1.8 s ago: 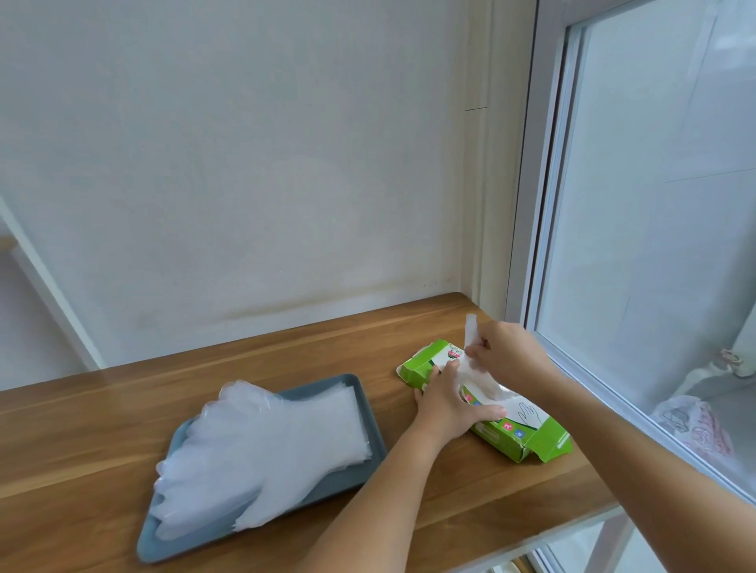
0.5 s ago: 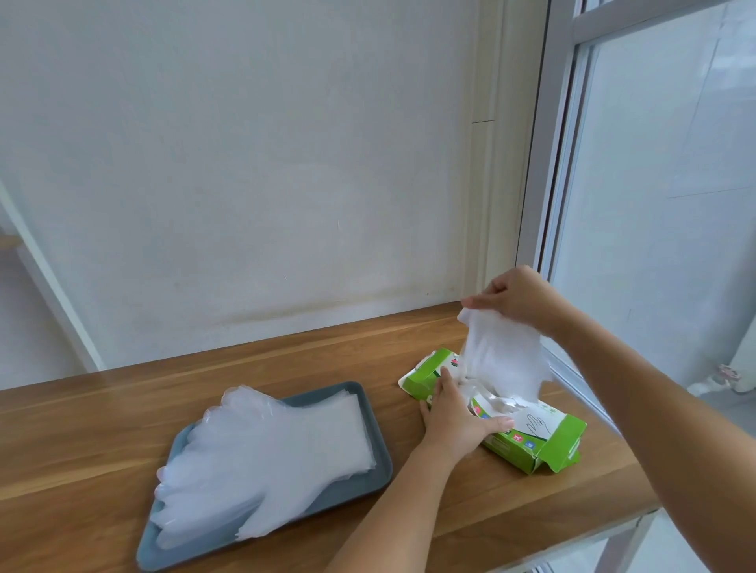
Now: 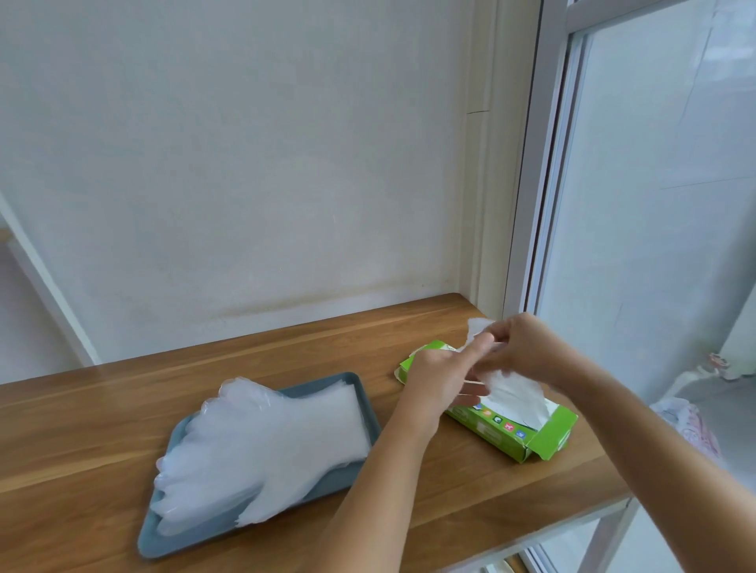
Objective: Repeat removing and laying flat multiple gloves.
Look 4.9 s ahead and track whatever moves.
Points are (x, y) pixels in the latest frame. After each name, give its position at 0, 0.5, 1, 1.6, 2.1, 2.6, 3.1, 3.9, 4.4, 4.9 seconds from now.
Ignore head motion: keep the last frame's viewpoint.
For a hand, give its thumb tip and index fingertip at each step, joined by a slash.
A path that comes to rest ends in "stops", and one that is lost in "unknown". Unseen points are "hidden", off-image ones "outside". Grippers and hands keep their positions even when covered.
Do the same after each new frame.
green glove box: (491, 413) (491, 413) (463, 413) (457, 413) stops
clear plastic glove: (502, 376) (458, 366) (403, 316) (289, 344) (254, 376) (246, 378) (208, 395) (248, 444) (249, 447) (262, 448)
clear plastic glove: hidden (514, 363) (497, 392) (490, 379) stops
left hand: (489, 341)/(487, 367) (416, 346)/(420, 353) (362, 304)/(380, 299) (287, 342)/(302, 337) (204, 377)/(242, 317) (251, 370)/(245, 362) (187, 395)/(178, 400) (203, 375)/(209, 407) (311, 454)/(285, 403) (267, 476)/(216, 418)
right hand: (470, 372)/(490, 367) (518, 357)/(533, 343) (453, 403)/(469, 361) (279, 397)/(309, 334) (276, 335)/(227, 311) (297, 310)/(283, 298) (304, 372)/(310, 364) (343, 423)/(329, 426) (310, 429)/(298, 404) (309, 464)/(314, 403)

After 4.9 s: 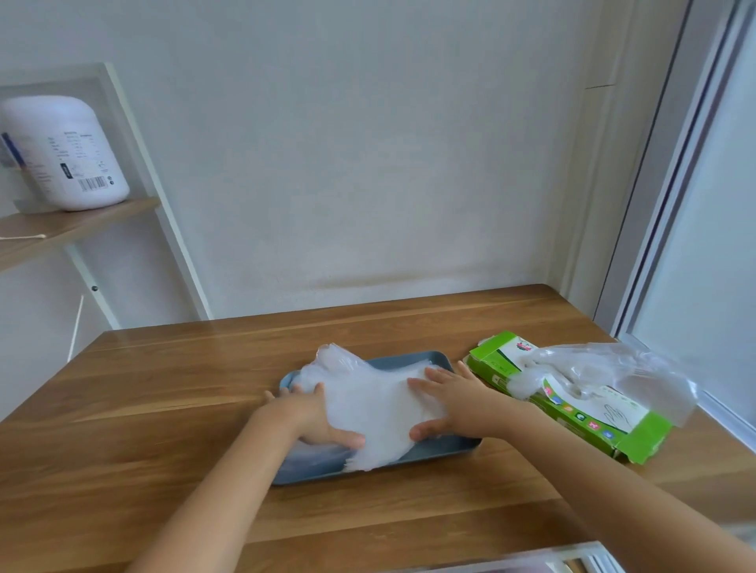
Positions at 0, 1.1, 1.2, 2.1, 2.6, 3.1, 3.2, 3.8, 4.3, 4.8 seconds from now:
clear plastic glove: (617, 373) (651, 323) (689, 281) (523, 380) (337, 345) (331, 346) (337, 361) (372, 406) (360, 405) (370, 410)
left hand: (366, 434)/(317, 377) (630, 439)/(630, 416) (627, 434)/(631, 416) (455, 367)/(417, 361) (296, 317)/(288, 310) (334, 393)/(322, 396) (346, 416)/(334, 423) (384, 368)/(391, 368) (410, 435)/(381, 371) (371, 447)/(343, 376)
right hand: (406, 429)/(406, 375) (653, 294)/(660, 297) (671, 262)/(659, 262) (490, 308)/(492, 306) (378, 300)/(381, 295) (422, 339)/(390, 342) (424, 362)/(400, 364) (422, 400)/(432, 397) (390, 395)/(382, 369) (408, 422)/(407, 368)

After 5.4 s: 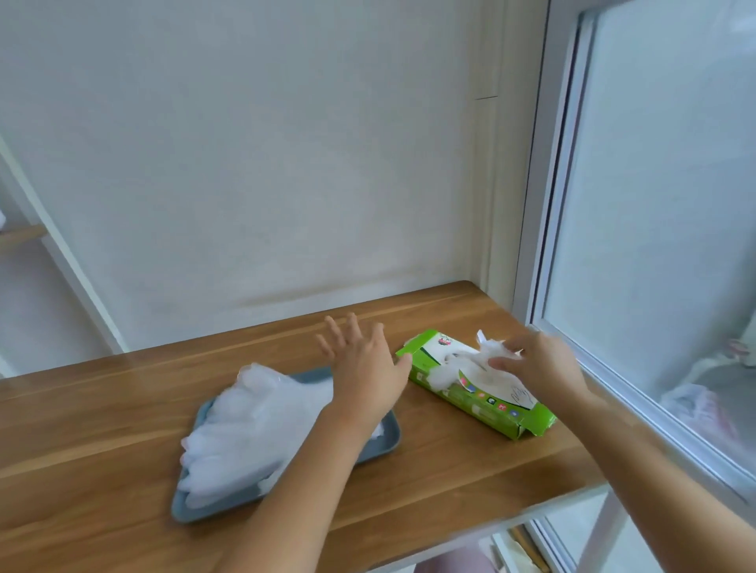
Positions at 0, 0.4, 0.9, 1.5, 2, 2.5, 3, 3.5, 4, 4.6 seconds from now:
green glove box: (475, 385) (474, 383) (474, 381) (487, 392) (480, 392) (474, 391) (478, 394) (487, 406) stops
clear plastic glove: (494, 357) (497, 358) (498, 359) (495, 357) (484, 359) (485, 353) (480, 357) (493, 362) (500, 342) (493, 336)
left hand: (405, 347)/(379, 320) (516, 387)/(474, 341) (515, 389)/(470, 342) (516, 409)/(467, 339) (498, 389)/(454, 347) (506, 396)/(457, 347) (508, 405)/(456, 351) (502, 425)/(457, 354) (495, 377)/(456, 337) (503, 357)/(495, 351)
right hand: (490, 360)/(504, 359) (498, 366)/(511, 365) (483, 356)/(496, 351) (483, 320)/(490, 326) (478, 364)/(471, 349) (473, 371)/(479, 367) (477, 373)/(494, 368) (470, 318)/(485, 321) (511, 283)/(503, 307) (482, 320)/(487, 356)

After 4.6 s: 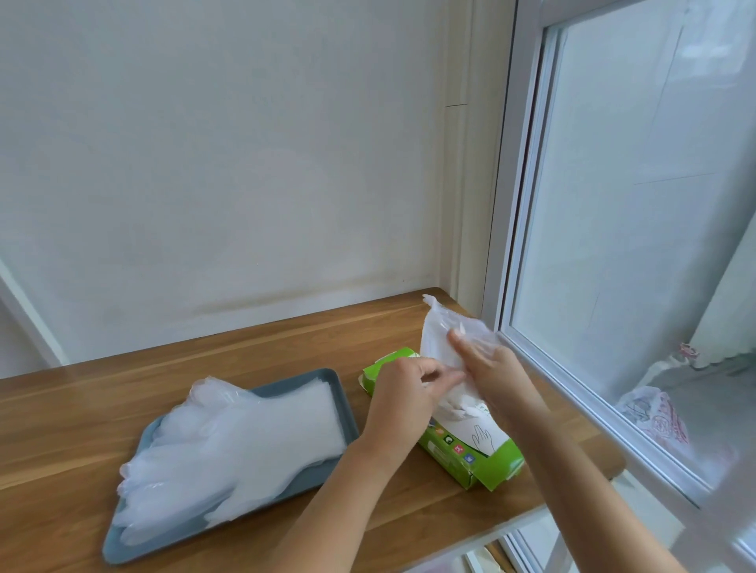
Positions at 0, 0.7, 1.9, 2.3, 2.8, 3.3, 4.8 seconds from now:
green glove box: (449, 425) (442, 429) (417, 406) stops
clear plastic glove: (456, 348) (396, 331) (251, 375) (231, 386) (188, 349) (244, 440) (244, 445)
clear plastic glove: hidden (468, 368) hidden (425, 345) stops
left hand: (466, 370)/(458, 364) (360, 325)/(373, 333) (161, 394)/(145, 310) (175, 416)/(217, 355) (126, 355)/(119, 356) (199, 485)/(188, 486) (277, 463)/(248, 442)
right hand: (445, 334)/(450, 369) (392, 416)/(431, 369) (235, 381)/(202, 388) (228, 329)/(194, 334) (233, 310)/(229, 304) (314, 429)/(306, 428) (303, 439)/(307, 409)

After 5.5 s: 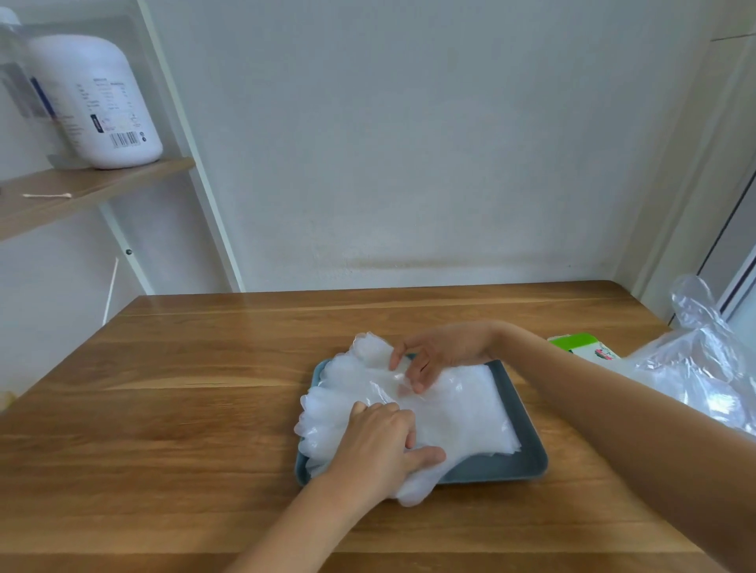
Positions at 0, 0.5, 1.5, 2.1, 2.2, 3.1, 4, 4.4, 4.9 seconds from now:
green glove box: (586, 350) (586, 350) (586, 350) (681, 433) (677, 430) (650, 426) stops
clear plastic glove: (404, 413) (402, 415) (416, 426) (416, 426) (416, 426) (416, 426) (416, 426) hidden hidden
clear plastic glove: (697, 366) (697, 366) (697, 366) (747, 380) outside outside (396, 399) (420, 417) (406, 412)
left hand: (445, 439)/(409, 441) (436, 441)/(407, 384) (528, 378)/(505, 326) (721, 459)/(657, 378) (707, 455)/(648, 372) (629, 381)/(625, 376) (355, 364)/(339, 367) (399, 332)/(398, 322) (443, 425)/(431, 378)
right hand: (415, 394)/(394, 375) (390, 366)/(363, 334) (677, 357)/(664, 331) (731, 419)/(719, 412) (742, 404)/(733, 400) (667, 273)/(693, 338) (460, 345)/(463, 359) (460, 367)/(462, 373) (468, 362)/(466, 336)

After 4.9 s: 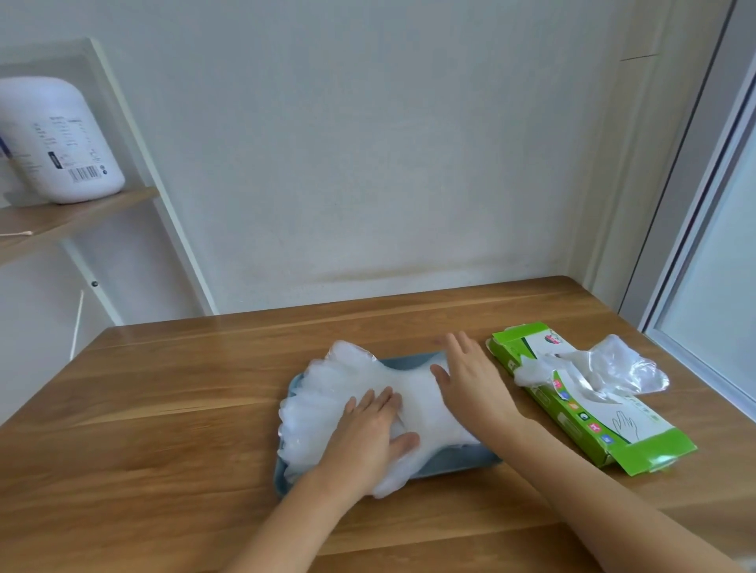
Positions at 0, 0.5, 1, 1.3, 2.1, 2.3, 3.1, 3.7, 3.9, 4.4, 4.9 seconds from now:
green glove box: (584, 399) (584, 399) (584, 399) (584, 399) (592, 401) (587, 399) (601, 381) (593, 390) (594, 390) (607, 410) (607, 410)
clear plastic glove: (376, 413) (376, 416) (396, 420) stops
clear plastic glove: (614, 370) (614, 370) (614, 370) (592, 365) (573, 372) (571, 365) (607, 331) (599, 336) (606, 320) (561, 337) (555, 358)
left hand: (415, 424)/(402, 381) (384, 460)/(350, 380) (433, 368)/(408, 332) (577, 381)/(565, 348) (647, 413)/(561, 344) (629, 407)/(544, 331) (626, 405)/(554, 334) (620, 405)/(555, 346) (621, 405)/(554, 349) (589, 337)/(587, 346) (534, 352)/(547, 358)
right hand: (433, 363)/(431, 338) (398, 449)/(399, 382) (561, 346)/(550, 328) (613, 385)/(614, 333) (592, 367)/(614, 378) (598, 341)/(608, 358) (631, 254)/(635, 279) (606, 294)/(632, 315) (634, 245)/(642, 259) (562, 361)/(569, 370) (583, 364)/(601, 381)

